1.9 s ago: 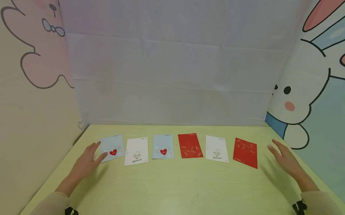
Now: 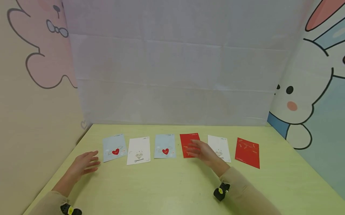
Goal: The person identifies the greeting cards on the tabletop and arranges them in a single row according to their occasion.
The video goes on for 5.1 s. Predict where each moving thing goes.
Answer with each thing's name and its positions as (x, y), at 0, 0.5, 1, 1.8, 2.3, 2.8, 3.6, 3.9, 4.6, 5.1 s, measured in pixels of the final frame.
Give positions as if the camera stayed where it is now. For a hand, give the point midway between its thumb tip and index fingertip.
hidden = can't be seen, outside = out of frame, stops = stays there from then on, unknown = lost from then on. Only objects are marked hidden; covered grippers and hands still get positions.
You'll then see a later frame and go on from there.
light blue card with red heart: (115, 148) (115, 148) (115, 148) (115, 148) (115, 148) (111, 148) (115, 145) (121, 146) (134, 154) (137, 160)
left hand: (94, 153) (94, 153) (95, 152) (97, 151) (98, 151) (100, 151) (103, 147) (108, 147) (121, 154) (124, 160)
right hand: (191, 141) (165, 142) (143, 144) (124, 148) (124, 150) (123, 151) (127, 148) (133, 147) (145, 151) (149, 156)

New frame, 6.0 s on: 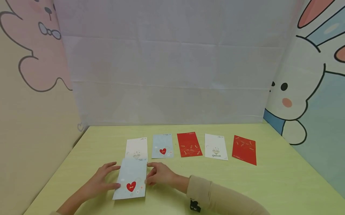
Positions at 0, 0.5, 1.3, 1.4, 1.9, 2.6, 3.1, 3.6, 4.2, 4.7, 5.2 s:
light blue card with red heart: (131, 178) (128, 183) (119, 188) (118, 188) (116, 188) (114, 188) (117, 191) stops
left hand: (120, 176) (117, 182) (111, 187) (110, 187) (107, 188) (107, 184) (118, 166) (132, 158) (141, 155) (145, 152) (150, 150)
right hand: (145, 173) (141, 178) (134, 183) (133, 184) (130, 185) (128, 184) (136, 175) (151, 163) (165, 153) (172, 147) (172, 146)

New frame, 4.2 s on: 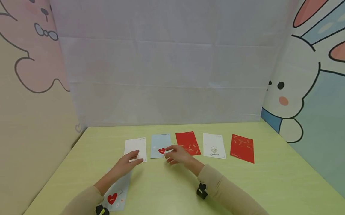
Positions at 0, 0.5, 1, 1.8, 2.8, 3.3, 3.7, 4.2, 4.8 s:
left hand: (140, 155) (144, 153) (149, 150) (153, 147) (154, 146) (154, 147) (153, 147) (149, 144) (147, 147)
right hand: (164, 153) (170, 147) (171, 145) (170, 145) (171, 143) (169, 143) (169, 142) (170, 142) (169, 146)

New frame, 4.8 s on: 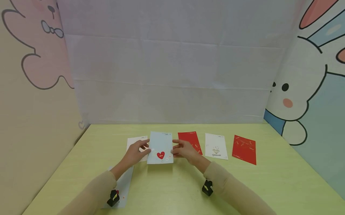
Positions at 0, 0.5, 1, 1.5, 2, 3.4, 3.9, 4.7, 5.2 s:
light blue card with red heart: (161, 148) (158, 153) (154, 162) (150, 170) (146, 179) (142, 185) stops
left hand: (149, 146) (146, 151) (141, 160) (138, 168) (135, 178) (133, 183) (132, 184) (134, 159) (128, 149)
right hand: (171, 145) (169, 150) (165, 159) (162, 167) (158, 174) (155, 179) (154, 178) (163, 155) (169, 143)

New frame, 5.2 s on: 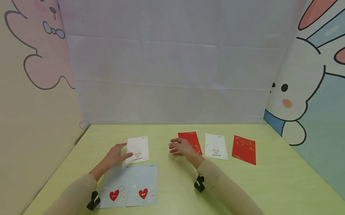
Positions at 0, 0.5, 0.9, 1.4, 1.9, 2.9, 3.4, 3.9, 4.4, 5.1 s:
white card with gold diamond: (137, 149) (137, 149) (137, 149) (137, 149) (139, 149) (141, 147) (148, 146) (151, 147) (156, 150) (161, 156)
left hand: (128, 150) (126, 147) (125, 145) (127, 145) (128, 144) (129, 143) (136, 142) (140, 143) (144, 146) (148, 151)
right hand: (169, 143) (166, 141) (159, 143) (153, 144) (152, 145) (152, 145) (156, 144) (161, 145) (166, 147) (171, 151)

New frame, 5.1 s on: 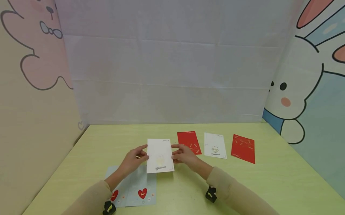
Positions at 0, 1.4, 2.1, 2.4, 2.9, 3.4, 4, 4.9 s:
white card with gold diamond: (160, 155) (170, 170) (175, 177) (176, 180) (175, 182) stops
left hand: (147, 151) (156, 166) (163, 176) (163, 178) (162, 179) (162, 179) (162, 179) (167, 162)
right hand: (170, 151) (181, 162) (185, 168) (185, 171) (185, 174) (184, 176) (183, 177) (192, 165)

